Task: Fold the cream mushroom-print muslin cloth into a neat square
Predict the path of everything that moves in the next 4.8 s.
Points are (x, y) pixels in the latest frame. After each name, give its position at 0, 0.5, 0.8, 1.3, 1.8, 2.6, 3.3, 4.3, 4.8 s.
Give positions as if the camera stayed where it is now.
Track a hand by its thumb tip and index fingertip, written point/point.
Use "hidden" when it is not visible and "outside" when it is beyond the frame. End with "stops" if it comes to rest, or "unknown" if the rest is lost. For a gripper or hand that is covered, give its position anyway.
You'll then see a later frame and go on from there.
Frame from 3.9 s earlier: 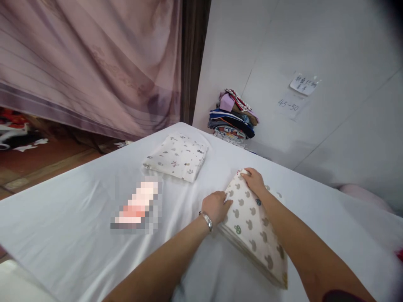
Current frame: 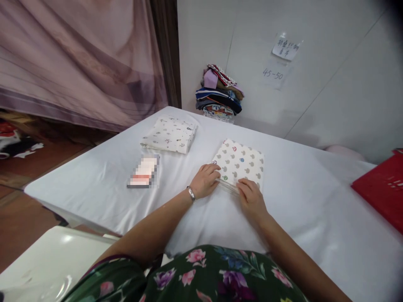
left hand: (217, 180)/(220, 178) (219, 180)/(220, 181) (218, 177)/(219, 179) (222, 182)/(223, 183) (222, 184)/(223, 186) (222, 182)/(223, 183) (211, 176)/(216, 179) (211, 180)/(223, 176) (203, 174)/(214, 173)

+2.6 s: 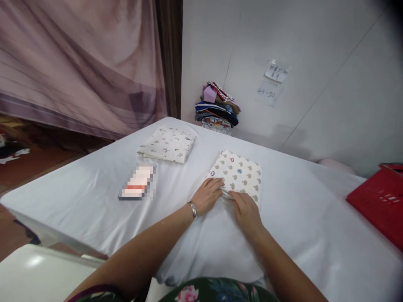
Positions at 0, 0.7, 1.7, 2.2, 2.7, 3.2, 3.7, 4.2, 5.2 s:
left hand: (220, 194)/(221, 195) (208, 187)/(214, 191) (209, 192)/(221, 187) (201, 186)/(212, 185) (208, 186)/(215, 181) (217, 195)/(221, 187) (227, 171)/(228, 168) (224, 156)/(221, 157) (226, 152)/(221, 157)
right hand: (238, 201)/(230, 192) (235, 202)/(229, 193) (235, 204)/(227, 196) (234, 204)/(227, 196) (234, 204)/(226, 197) (238, 200)/(235, 190) (237, 189)/(236, 180) (239, 174)/(242, 168) (235, 165)/(239, 158)

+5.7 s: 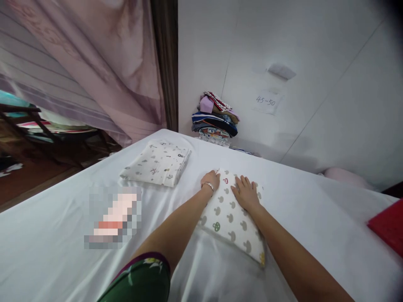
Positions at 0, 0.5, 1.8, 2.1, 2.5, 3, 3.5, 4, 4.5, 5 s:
cream mushroom-print muslin cloth: (232, 211) (233, 210) (236, 208) (235, 207) (234, 207) (226, 216) (243, 221) (258, 233) (262, 229) (262, 231)
left hand: (219, 174)/(216, 177) (216, 174)/(215, 173) (228, 253)/(233, 223) (220, 238)/(237, 228) (236, 243)/(249, 226) (214, 243)/(231, 239) (220, 244)/(236, 245) (220, 243)/(237, 235) (222, 211)/(215, 200) (224, 200)/(224, 204)

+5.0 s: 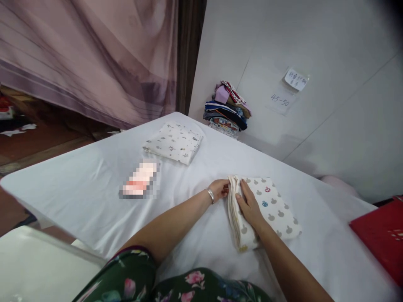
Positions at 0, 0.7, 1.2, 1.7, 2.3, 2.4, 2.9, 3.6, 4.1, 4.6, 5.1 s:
cream mushroom-print muslin cloth: (261, 209) (258, 210) (259, 209) (259, 210) (259, 208) (259, 208) (249, 200) stops
left hand: (231, 182)/(231, 185) (231, 177)/(231, 180) (228, 174)/(229, 179) unknown
right hand: (237, 196)/(241, 181) (237, 181)/(233, 175) (232, 177)/(227, 174) (236, 179)/(230, 175) (237, 182)/(234, 174) (235, 192)/(233, 180) (228, 205)/(228, 192) (224, 207)/(226, 190) (225, 206)/(227, 189) (224, 206)/(227, 190) (223, 202)/(223, 193)

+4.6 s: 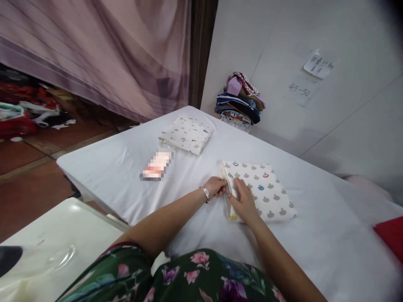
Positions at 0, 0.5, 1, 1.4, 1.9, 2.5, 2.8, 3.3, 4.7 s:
cream mushroom-print muslin cloth: (257, 190) (257, 189) (256, 190) (255, 190) (252, 190) (249, 189) (247, 191) (247, 192) (253, 191)
left hand: (227, 184)/(225, 188) (226, 185)/(224, 189) (225, 185)/(223, 189) (226, 186)/(222, 187) (228, 180)/(224, 186) (225, 180)/(222, 186) (226, 181)/(222, 186) (245, 172)/(243, 164) (218, 166)/(218, 163)
right hand: (230, 194)/(234, 179) (230, 190)/(230, 182) (232, 190)/(230, 181) (228, 186)/(226, 177) (229, 185)/(226, 176) (260, 180)/(261, 172) (259, 177)/(262, 170) (249, 166)/(252, 159) (279, 195)/(278, 193)

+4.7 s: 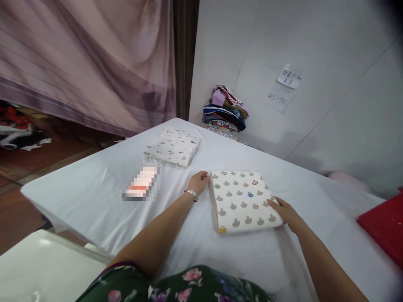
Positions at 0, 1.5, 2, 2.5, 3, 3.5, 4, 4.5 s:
cream mushroom-print muslin cloth: (244, 199) (257, 195) (265, 208) (263, 206) stops
left hand: (207, 177)/(208, 174) (231, 176)/(226, 173) (236, 206)/(232, 197) (243, 188)/(241, 190) (243, 194)/(243, 195) (246, 196)/(242, 198) (242, 196)/(240, 200) (240, 194)/(239, 199)
right hand: (269, 201)/(268, 198) (269, 206)/(269, 204) (287, 215)/(291, 211) (255, 191)/(254, 186) (246, 181)/(248, 184) (246, 178)/(247, 181) (242, 177)/(244, 180) (246, 179)/(243, 175)

